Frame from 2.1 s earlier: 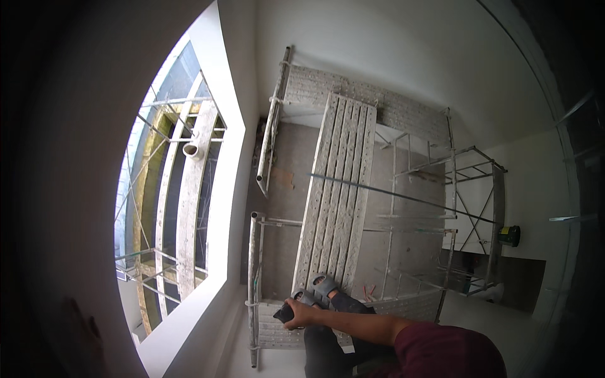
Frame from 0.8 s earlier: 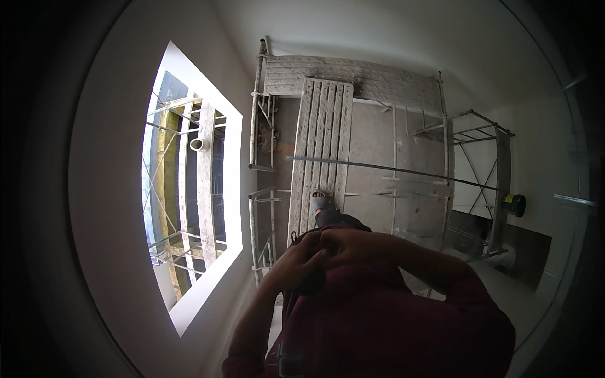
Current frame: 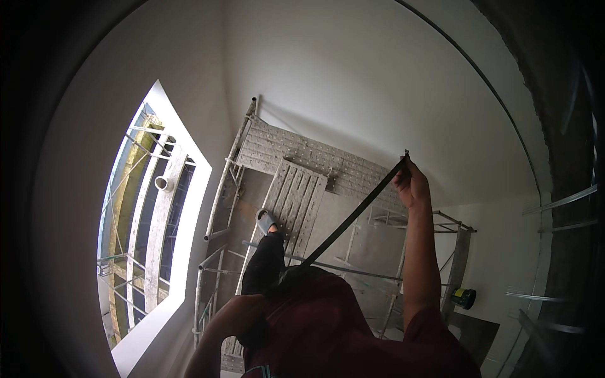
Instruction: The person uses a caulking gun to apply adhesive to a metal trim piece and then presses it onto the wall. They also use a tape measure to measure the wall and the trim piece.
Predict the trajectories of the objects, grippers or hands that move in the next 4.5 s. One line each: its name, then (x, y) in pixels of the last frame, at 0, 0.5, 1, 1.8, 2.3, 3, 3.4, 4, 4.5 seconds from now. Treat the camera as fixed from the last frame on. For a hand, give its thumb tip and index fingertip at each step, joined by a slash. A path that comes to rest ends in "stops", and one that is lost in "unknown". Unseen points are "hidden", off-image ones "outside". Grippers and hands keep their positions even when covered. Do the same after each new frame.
black tape measure: (253, 331) (275, 212) (288, 66) (281, 30) (255, 60) (216, 149) (296, 86) (310, 75) (293, 77)
left hand: (264, 305)/(263, 308) (275, 202)/(277, 215) (285, 60)/(286, 72) (284, 21)/(283, 32) (277, 20)/(273, 35) (214, 115)/(214, 135) (282, 85)/(284, 100) (296, 66)/(299, 82) (286, 63)/(288, 78)
right hand: (409, 158)/(404, 160) (369, 67)/(360, 72) outside outside outside (303, 11)/(306, 10) outside outside outside

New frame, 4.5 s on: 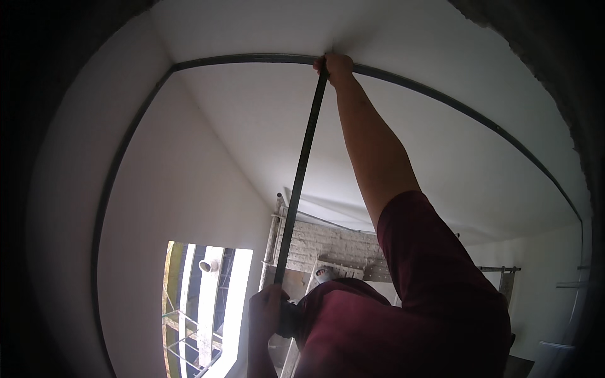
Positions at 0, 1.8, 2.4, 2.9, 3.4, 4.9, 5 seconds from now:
black tape measure: (286, 319) (256, 346) outside outside outside outside outside
left hand: (277, 287)/(285, 298) (235, 360)/(239, 366) outside outside outside outside outside
right hand: (326, 54)/(319, 58) (333, 31)/(332, 37) (337, 62)/(333, 58) (308, 77)/(299, 86) (232, 305)/(218, 300) outside outside

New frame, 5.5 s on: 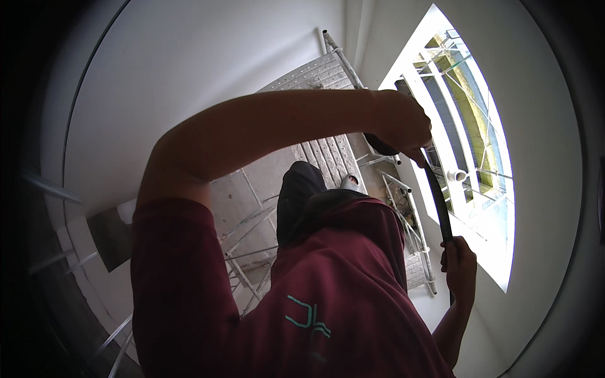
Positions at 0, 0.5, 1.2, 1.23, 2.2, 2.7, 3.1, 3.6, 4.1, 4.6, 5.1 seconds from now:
black tape measure: (382, 143) (339, 66) outside outside outside outside outside outside outside outside outside
left hand: (420, 169)/(409, 144) (369, 74)/(362, 61) outside outside outside outside outside outside outside outside outside
right hand: (449, 244)/(444, 249) (423, 162)/(420, 171) (351, 45)/(353, 55) (347, 43)/(350, 52) outside outside outside outside outside outside outside

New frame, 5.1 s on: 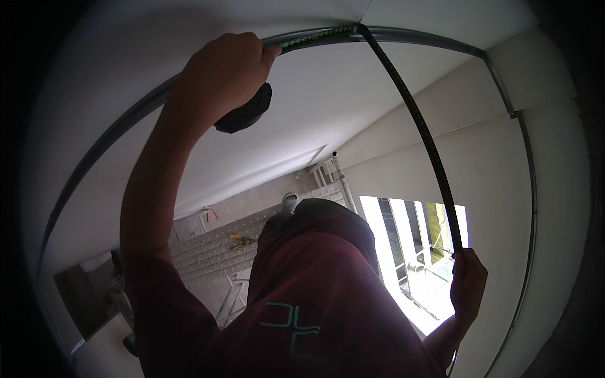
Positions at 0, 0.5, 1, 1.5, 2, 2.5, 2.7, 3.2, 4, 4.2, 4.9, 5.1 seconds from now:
black tape measure: (245, 108) (244, 107) (245, 107) (245, 107) (244, 107) (243, 106) (244, 106) (243, 106) (242, 206) (267, 209) (353, 240) (358, 257)
left hand: (272, 49)/(246, 73) (272, 48)/(247, 72) (272, 47)/(247, 71) (273, 46)/(248, 68) (272, 46)/(247, 68) (274, 46)/(247, 69) (274, 47)/(247, 70) (272, 47)/(245, 71) (276, 202)/(258, 194) (301, 212)/(285, 200) (366, 257)/(363, 244) (371, 272)/(367, 259)

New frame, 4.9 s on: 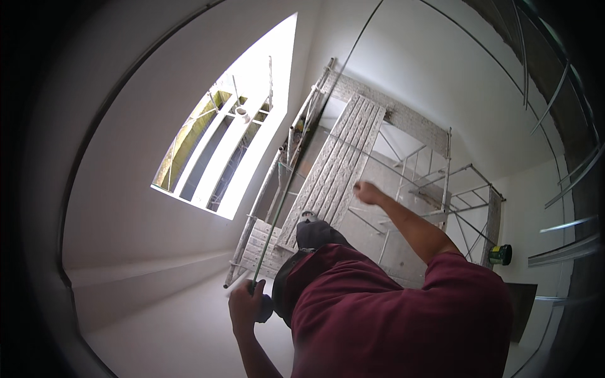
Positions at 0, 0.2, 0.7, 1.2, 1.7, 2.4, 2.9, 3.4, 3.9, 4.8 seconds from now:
black tape measure: (263, 308) (268, 282) (290, 180) (303, 132) (302, 110) (335, 69) (363, 32) (368, 5) outside (315, 31)
left hand: (262, 281)/(256, 288) (268, 254)/(262, 264) (292, 152)/(289, 165) (306, 110)/(304, 123) (304, 93)/(303, 104) (334, 59)/(333, 66) (361, 25)/(360, 31) outside/(367, 1) outside (323, 31)/(317, 32)
right hand: (355, 188)/(359, 190) (324, 243)/(324, 246) (314, 224)/(312, 227) (321, 220)/(322, 220) (346, 179)/(345, 179) (357, 106)/(357, 109) (368, 90)/(368, 95) (374, 83)/(374, 88) (372, 73)/(372, 77) (373, 67)/(373, 72)

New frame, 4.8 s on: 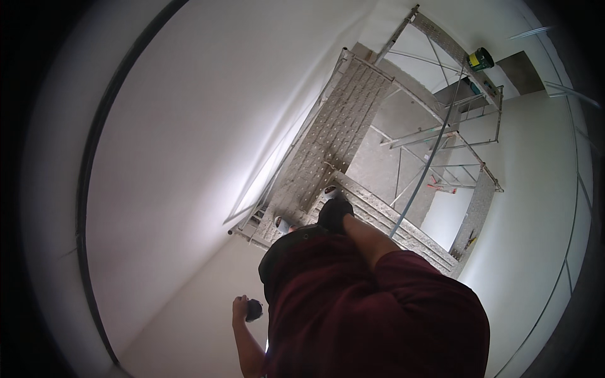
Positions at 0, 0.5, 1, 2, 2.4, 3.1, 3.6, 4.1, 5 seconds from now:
black tape measure: (252, 309) (239, 300) (235, 292) (238, 296) (242, 291) hidden hidden hidden (270, 276)
left hand: (244, 296)/(245, 300) (235, 284)/(235, 288) (232, 277)/(233, 280) (238, 278)/(236, 283) (241, 274)/(239, 278) (294, 264)/(289, 260) (295, 269)/(290, 262) (288, 262)/(286, 262) (277, 260)/(275, 261)
right hand: (322, 217)/(328, 216) (317, 227)/(325, 225) (317, 230)/(329, 225) (312, 232)/(323, 228) (315, 234)/(325, 229) (337, 247)/(342, 240) (340, 249)/(344, 243) stops

